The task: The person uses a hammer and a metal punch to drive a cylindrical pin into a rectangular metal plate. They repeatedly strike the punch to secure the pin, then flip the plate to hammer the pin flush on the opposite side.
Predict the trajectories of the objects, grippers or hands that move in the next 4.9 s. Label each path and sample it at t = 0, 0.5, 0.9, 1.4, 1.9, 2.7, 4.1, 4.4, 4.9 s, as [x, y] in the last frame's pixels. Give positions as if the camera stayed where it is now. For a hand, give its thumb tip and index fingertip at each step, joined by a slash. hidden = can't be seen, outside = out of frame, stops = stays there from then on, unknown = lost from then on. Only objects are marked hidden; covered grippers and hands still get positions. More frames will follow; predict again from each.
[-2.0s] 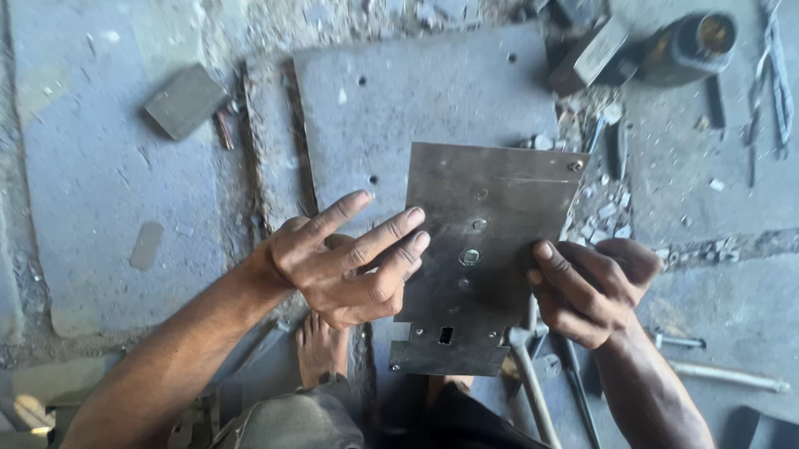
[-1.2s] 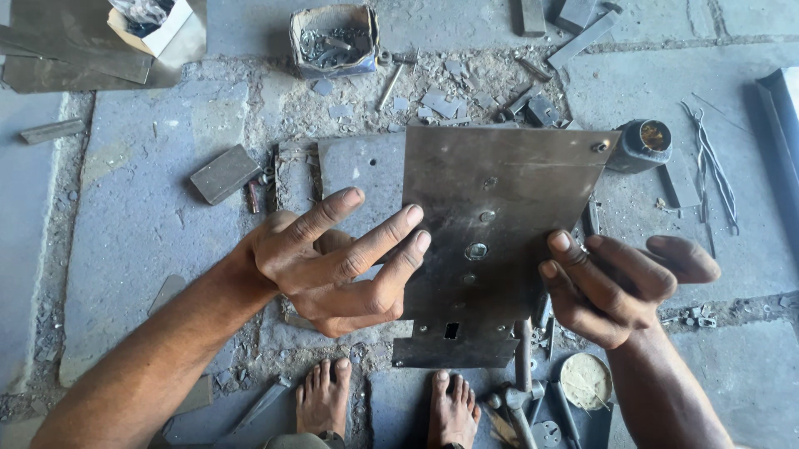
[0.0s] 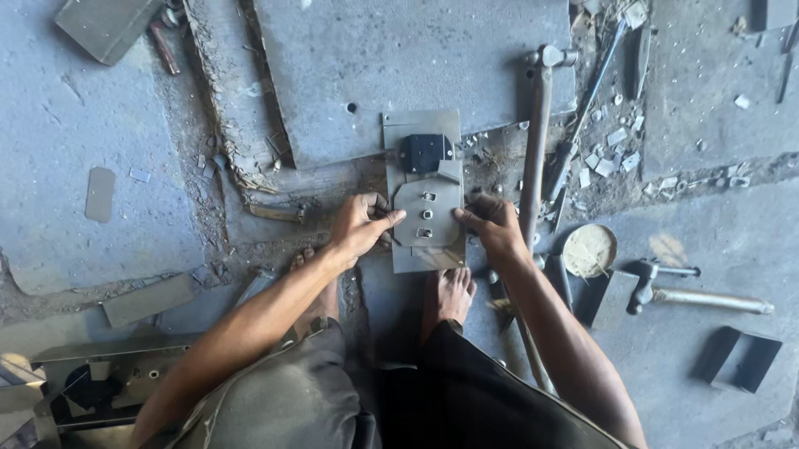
octagonal metal plate: [427, 212] [427, 217] [419, 216] [417, 218] [417, 219] [417, 218] [451, 219] [433, 245] [432, 240]
left hand: [402, 215]/[394, 217] [406, 223]/[380, 227] [409, 225]/[393, 195] [409, 228]/[394, 198] [409, 228]/[395, 199] [408, 229]/[395, 198] [426, 232]/[439, 225] [423, 283]/[440, 265] [422, 277]/[437, 263]
right hand: [456, 213]/[457, 206] [455, 218]/[466, 213] [435, 232]/[431, 208] [430, 232]/[431, 216] [428, 230]/[429, 217] [429, 229]/[432, 218] [509, 217]/[488, 220] [470, 236]/[466, 234] [446, 242]/[438, 234]

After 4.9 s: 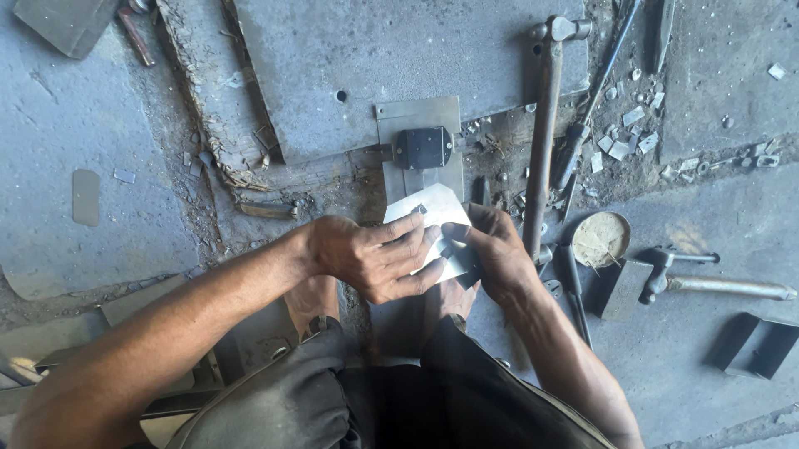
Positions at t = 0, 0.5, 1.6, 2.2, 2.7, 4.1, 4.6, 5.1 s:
octagonal metal plate: [432, 227] [430, 197] [393, 193] [377, 187] [376, 186] [385, 195] [393, 188] [397, 189]
small oval metal cam: [433, 198] [431, 196] [395, 194] [378, 188] [378, 187] [385, 195] [392, 190] [397, 190]
thin grease stick: hidden hidden hidden [614, 259] [612, 252] [470, 218] [412, 199] [412, 196]
left hand: [421, 268]/[437, 253] [375, 207]/[368, 159] [396, 204]/[383, 177] [379, 196]/[365, 169] [378, 196]/[362, 169] [389, 199]/[377, 173] [393, 199]/[382, 178] [397, 199]/[388, 177]
right hand: [447, 228]/[438, 218] [446, 198]/[441, 183] [519, 227]/[518, 224] [605, 270]/[608, 270] [599, 259]/[604, 258] [497, 224]/[494, 214] [426, 202]/[429, 196] [421, 198]/[427, 194]

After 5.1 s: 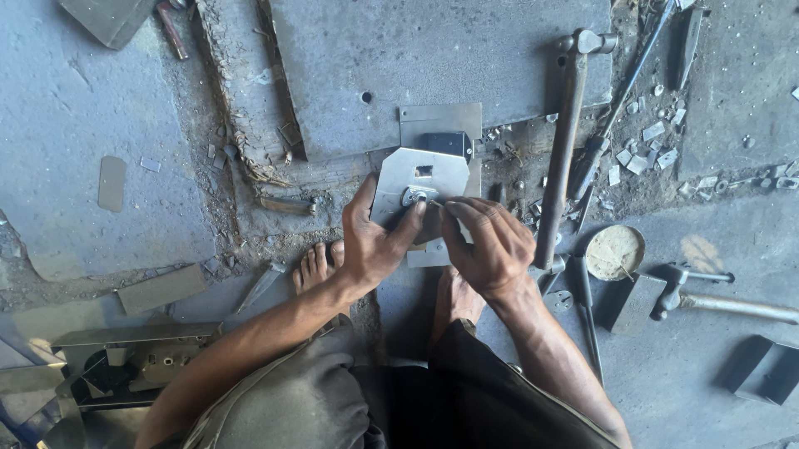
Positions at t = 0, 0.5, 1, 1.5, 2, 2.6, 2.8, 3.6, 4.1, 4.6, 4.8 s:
rectangular metal plate with black lock: [449, 152] [449, 152] [449, 152] [449, 152] [449, 152] [444, 181] [445, 173] [493, 51] stops
octagonal metal plate: [421, 195] [421, 192] [423, 195] [418, 197] [414, 208] [369, 173] [343, 170] [316, 168] [300, 124] [328, 109] [328, 109]
small oval metal cam: [421, 196] [422, 193] [424, 197] [423, 197] [423, 210] [373, 173] [342, 170] [312, 175] [426, 128] [434, 110] [434, 110]
thin grease stick: [437, 203] [435, 202] [422, 203] [547, 251] [615, 278] hidden hidden hidden hidden hidden hidden
left hand: [420, 204]/[412, 183] [423, 205]/[413, 184] [426, 208]/[415, 184] [421, 215]/[413, 191] [419, 218]/[406, 193] [373, 180]/[358, 157] [345, 174]/[330, 153] [314, 179]/[312, 161] [277, 80]/[271, 70] [240, 136]/[228, 112] [295, 195]/[292, 185]
right hand: [445, 205]/[452, 202] [445, 212]/[450, 204] [431, 209]/[437, 202] [438, 221]/[446, 214] [615, 290]/[620, 291] [446, 256]/[447, 235] [452, 234]/[447, 223] [339, 196]/[319, 163] [420, 128]/[423, 116] [487, 211]/[491, 207] [506, 276]/[513, 265]

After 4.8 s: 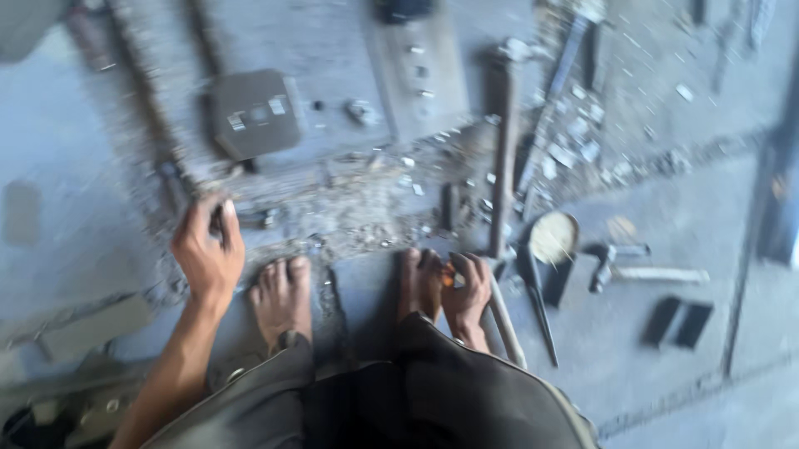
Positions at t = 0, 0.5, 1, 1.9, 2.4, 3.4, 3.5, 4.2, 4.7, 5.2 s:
metal punch: [488, 263] [488, 263] [488, 269] [296, 186] [83, 207] [179, 287] [202, 315] [217, 256] [246, 217] [212, 111]
ball-peen hammer with worn handle: [504, 318] [526, 329] [464, 316] [506, 303] [497, 299] stops
left hand: [230, 203]/[226, 192] [301, 213]/[301, 207] [332, 216]/[331, 211] [323, 207]/[328, 209] [66, 208]/[86, 204] [178, 281]/[173, 291] [210, 298]/[197, 309] [219, 256]/[194, 243] [250, 180]/[233, 179] [214, 106]/[211, 136]
right hand: [450, 266]/[454, 255] [486, 297]/[512, 284] [495, 301]/[505, 297] [493, 303]/[510, 301] [358, 220]/[350, 211] [413, 270]/[415, 258] [412, 264]/[417, 256] [445, 85]/[448, 83] outside [320, 85]/[317, 63]

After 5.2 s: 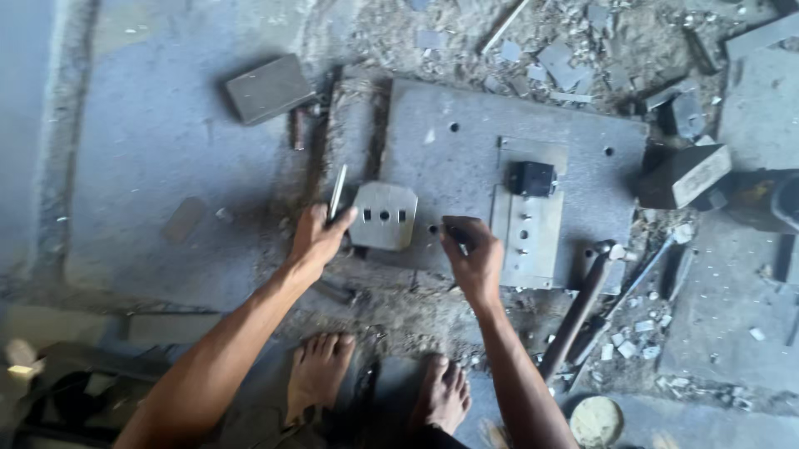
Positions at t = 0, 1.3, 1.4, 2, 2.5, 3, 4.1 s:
octagonal metal plate: [383, 216] [402, 216] [401, 216] [403, 215] [408, 223] stops
metal punch: [336, 197] [320, 187] [332, 179] [342, 181] [365, 175] [417, 215] [408, 218]
long-handled ball-peen hammer: [577, 312] [577, 312] [577, 312] [577, 312] [577, 312] [568, 338] outside
left hand: [354, 211]/[339, 227] [325, 175]/[337, 166] [335, 178]/[333, 163] [353, 179]/[338, 160] [378, 183]/[375, 170] [405, 229]/[416, 212] [399, 232]/[412, 211]
right hand: [443, 233]/[447, 218] [430, 229]/[433, 220] [431, 228]/[434, 219] [429, 231]/[433, 220] [445, 245]/[446, 232] [557, 343]/[581, 337] outside/[595, 440]

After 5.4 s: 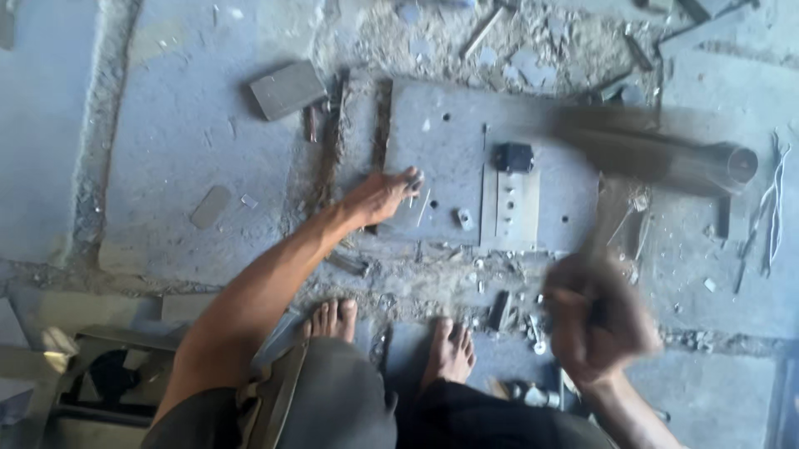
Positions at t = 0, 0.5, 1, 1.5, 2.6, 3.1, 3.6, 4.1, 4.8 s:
octagonal metal plate: [409, 207] [414, 165] [402, 171] [399, 161] [406, 174] [404, 175] [411, 185] stops
metal punch: [413, 183] [406, 137] [394, 127] [367, 135] [355, 140] [356, 146] [410, 149] [423, 170] [413, 180]
long-handled ball-peen hammer: [612, 231] [494, 316] [491, 334] [487, 354] [487, 354] [487, 354] [492, 331] [495, 309] [603, 204]
left hand: [404, 185]/[412, 184] [409, 145]/[409, 138] [403, 135]/[407, 139] [373, 154]/[365, 167] [365, 139]/[357, 128] [366, 147]/[344, 126] [404, 152]/[414, 146] [418, 173]/[420, 172] [409, 177]/[415, 187]
right hand: [543, 268]/[542, 243] [491, 348]/[503, 323] [492, 359]/[503, 343] [444, 207]/[447, 197] [425, 186]/[426, 182] [424, 185]/[425, 181] [461, 238]/[460, 226] [492, 338]/[505, 307] [571, 265]/[592, 238]

